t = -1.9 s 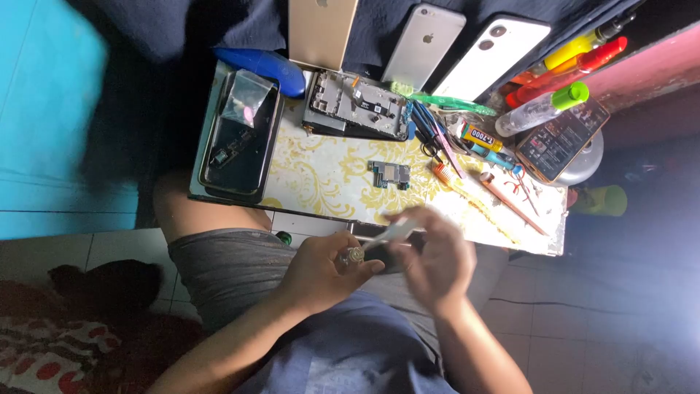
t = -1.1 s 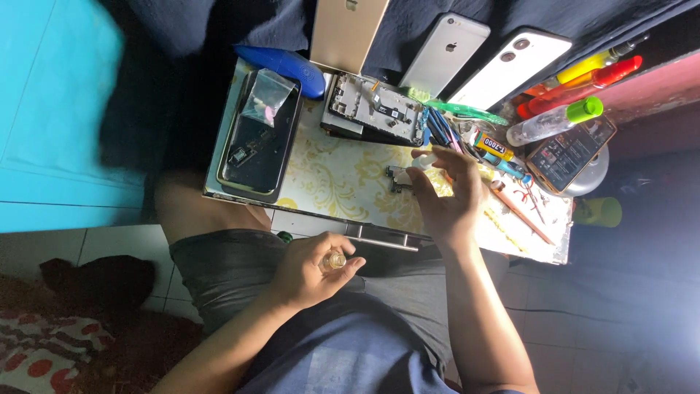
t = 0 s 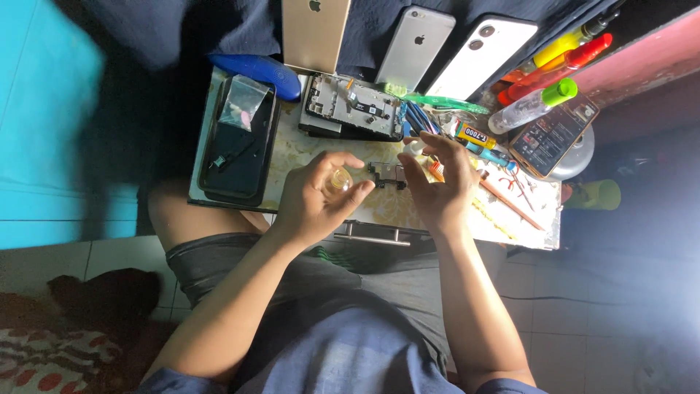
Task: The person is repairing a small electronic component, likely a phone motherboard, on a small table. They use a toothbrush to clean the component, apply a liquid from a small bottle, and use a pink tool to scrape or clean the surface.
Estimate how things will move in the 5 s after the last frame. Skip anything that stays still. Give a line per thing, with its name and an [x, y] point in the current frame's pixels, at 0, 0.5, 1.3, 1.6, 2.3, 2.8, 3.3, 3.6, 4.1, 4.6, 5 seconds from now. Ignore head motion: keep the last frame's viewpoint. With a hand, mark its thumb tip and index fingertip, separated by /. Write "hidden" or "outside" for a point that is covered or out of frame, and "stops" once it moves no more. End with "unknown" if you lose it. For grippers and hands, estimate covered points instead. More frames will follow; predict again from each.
small clear bottle of yellowish liquid: [337, 182] [335, 176] [330, 164] [330, 156] [332, 167] [350, 182] [357, 209] [375, 232] [370, 263] [378, 265] [419, 213]
white dropper cap: [415, 148] [435, 154] [424, 159] [421, 147] [409, 145] [443, 133] [394, 206] [415, 234] [403, 266] hidden hidden
left hand: [369, 187]/[357, 167] [365, 183]/[355, 162] [350, 172]/[331, 149] [348, 165]/[324, 145] [352, 171]/[330, 149] [365, 190]/[368, 177] [375, 211]/[371, 204] [402, 235]/[393, 224] [387, 277]/[401, 278] [386, 292]/[385, 282] [414, 214]/[436, 155]
right hand: [405, 154]/[424, 134] [422, 158]/[445, 137] [411, 163]/[433, 145] [403, 153]/[427, 134] [394, 151]/[416, 134] [421, 145]/[448, 119] [387, 214]/[393, 195] [403, 253]/[415, 209] [385, 314]/[403, 243] [406, 274]/[421, 266] [445, 201]/[458, 210]

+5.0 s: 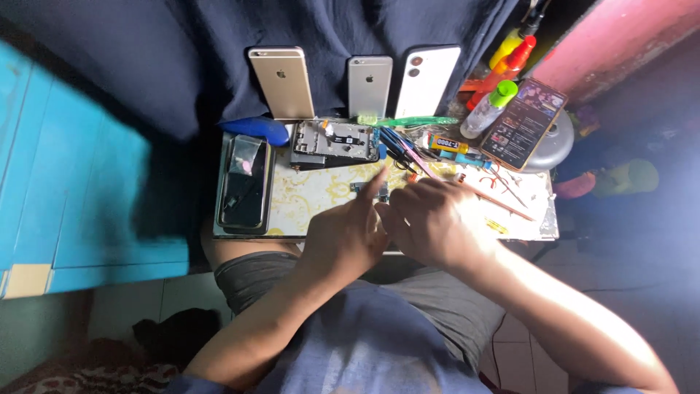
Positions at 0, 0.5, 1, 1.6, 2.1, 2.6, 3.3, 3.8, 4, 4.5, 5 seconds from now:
small clear bottle of yellowish liquid: [375, 222] [451, 106] [457, 106] stops
clear spray bottle with green cap: [488, 109] [488, 109] [488, 109] [488, 109] [482, 118] [331, 249] [322, 216] [319, 205] [322, 205] [327, 216] [322, 219]
yellow toothbrush with orange bristles: [492, 224] [492, 224] [492, 224] [492, 224] [492, 224] [492, 224] [423, 208] [366, 212] [362, 213] [361, 215] [360, 220]
left hand: [375, 224]/[382, 173] [353, 206]/[329, 166] [343, 207]/[339, 189] [332, 204]/[335, 179] [363, 224]/[355, 220] [350, 264]/[339, 245] [342, 222]/[332, 198] [321, 206]/[332, 189] [315, 213]/[330, 193] [318, 225]/[334, 205] [316, 228]/[330, 206]
right hand: [383, 208]/[401, 214] [480, 100]/[475, 98] [471, 84]/[459, 65] unknown

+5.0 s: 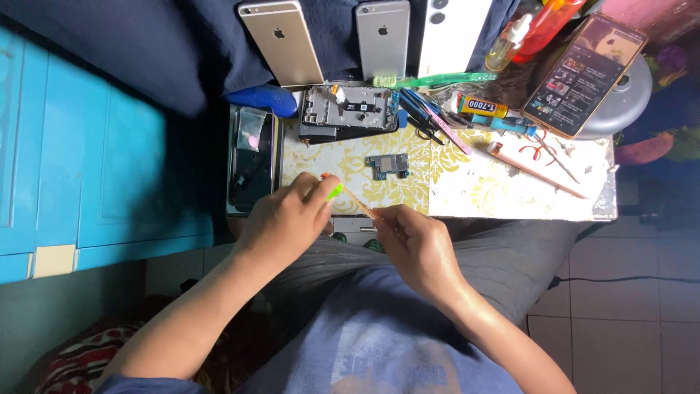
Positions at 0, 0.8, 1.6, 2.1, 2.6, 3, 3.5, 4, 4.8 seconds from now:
clear spray bottle with green cap: [330, 196] [333, 201] [339, 201] [323, 201] [507, 81] [524, 67] [516, 66] stops
yellow toothbrush with orange bristles: [362, 206] [366, 209] [371, 207] [397, 197] [453, 231] [475, 232] [467, 233] [412, 193] [411, 184]
left hand: [325, 206]/[339, 182] [327, 211]/[341, 188] [336, 211]/[345, 186] [340, 203]/[342, 175] [522, 89]/[543, 36] [538, 79]/[557, 28] [510, 95]/[525, 31] [372, 182]/[359, 146] [373, 174]/[359, 156]
right hand: [382, 226]/[376, 217] [385, 228]/[380, 218] [390, 226]/[387, 218] [417, 218]/[414, 212] [476, 257]/[466, 249] [495, 262]/[486, 252] [487, 260]/[480, 252] [432, 226]/[420, 201] [426, 216]/[415, 192]

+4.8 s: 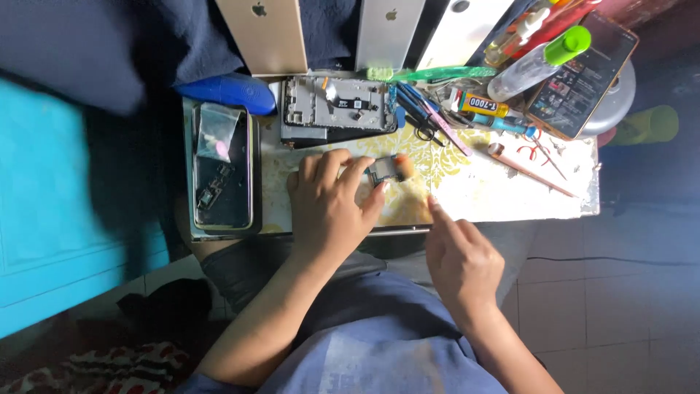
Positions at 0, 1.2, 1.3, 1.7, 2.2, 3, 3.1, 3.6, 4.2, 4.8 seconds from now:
yellow toothbrush with orange bristles: [421, 192] [402, 198] [418, 189] [412, 201] [424, 202] [420, 189] [416, 196] [414, 190] [408, 202] [415, 207]
small phone circuit board: [385, 170] [387, 168] [385, 169] [385, 168] [382, 168] [382, 169] [383, 168] [381, 169] [383, 167] [381, 187]
left hand: [386, 185]/[368, 164] [390, 187]/[370, 165] [388, 188]/[371, 167] [390, 190]/[371, 170] [391, 192]/[371, 170] [390, 192]/[370, 170] [390, 192]/[371, 170] [389, 192]/[372, 171] [389, 192]/[369, 169] [375, 213]/[395, 163]
right hand: [440, 227]/[429, 201] [420, 235]/[408, 208] [434, 225]/[423, 196] [432, 237]/[420, 212] [443, 232]/[431, 210] [431, 226]/[420, 202] [432, 228]/[421, 203] [429, 223]/[421, 199] [427, 237]/[413, 215] [435, 238]/[423, 216]

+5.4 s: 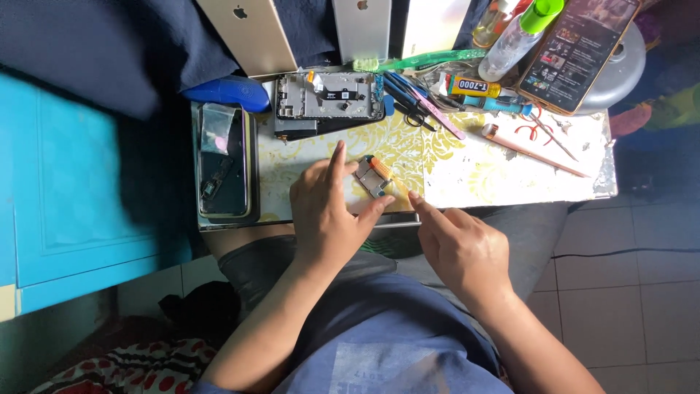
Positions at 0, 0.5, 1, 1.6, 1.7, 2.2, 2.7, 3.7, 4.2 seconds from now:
yellow toothbrush with orange bristles: [405, 190] [396, 191] [414, 204] [424, 192] [408, 195] [405, 196] [400, 208] [400, 195] [397, 192]
left hand: [391, 197]/[342, 142] [390, 197]/[343, 147] [386, 200]/[364, 175] [381, 196]/[359, 177] [384, 195]/[357, 182] [371, 191]/[359, 169] [368, 193]/[353, 160] [356, 192]/[341, 153] [357, 195]/[331, 148]
right hand: [429, 223]/[414, 199] [415, 221]/[401, 194] [437, 238]/[423, 209] [445, 219]/[432, 197] [432, 224]/[416, 202] [426, 226]/[414, 202] [421, 239]/[407, 213] [421, 223]/[407, 202] [415, 220]/[405, 199]

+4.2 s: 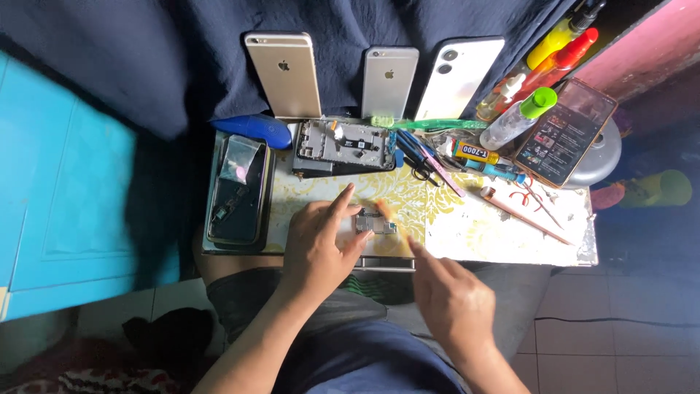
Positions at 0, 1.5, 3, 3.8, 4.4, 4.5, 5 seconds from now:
yellow toothbrush with orange bristles: [406, 234] [406, 254] [456, 218] stops
small phone circuit board: [374, 222] [377, 219] [377, 220] [317, 215] [181, 134] hidden hidden
dark navy curtain: [227, 57] [227, 57] [227, 57] [227, 57] [176, 35] [181, 34] [163, 33]
left hand: [367, 233]/[350, 186] [369, 229]/[351, 186] [368, 230]/[362, 186] [303, 259]/[246, 208] [127, 142]/[130, 148] [188, 156]/[178, 141] [202, 160]/[153, 119]
right hand: [419, 262]/[411, 241] [430, 284]/[415, 261] [474, 230]/[474, 211] [340, 211]/[338, 219] [183, 113]/[188, 116] [180, 106]/[185, 108] [156, 81]/[171, 110]

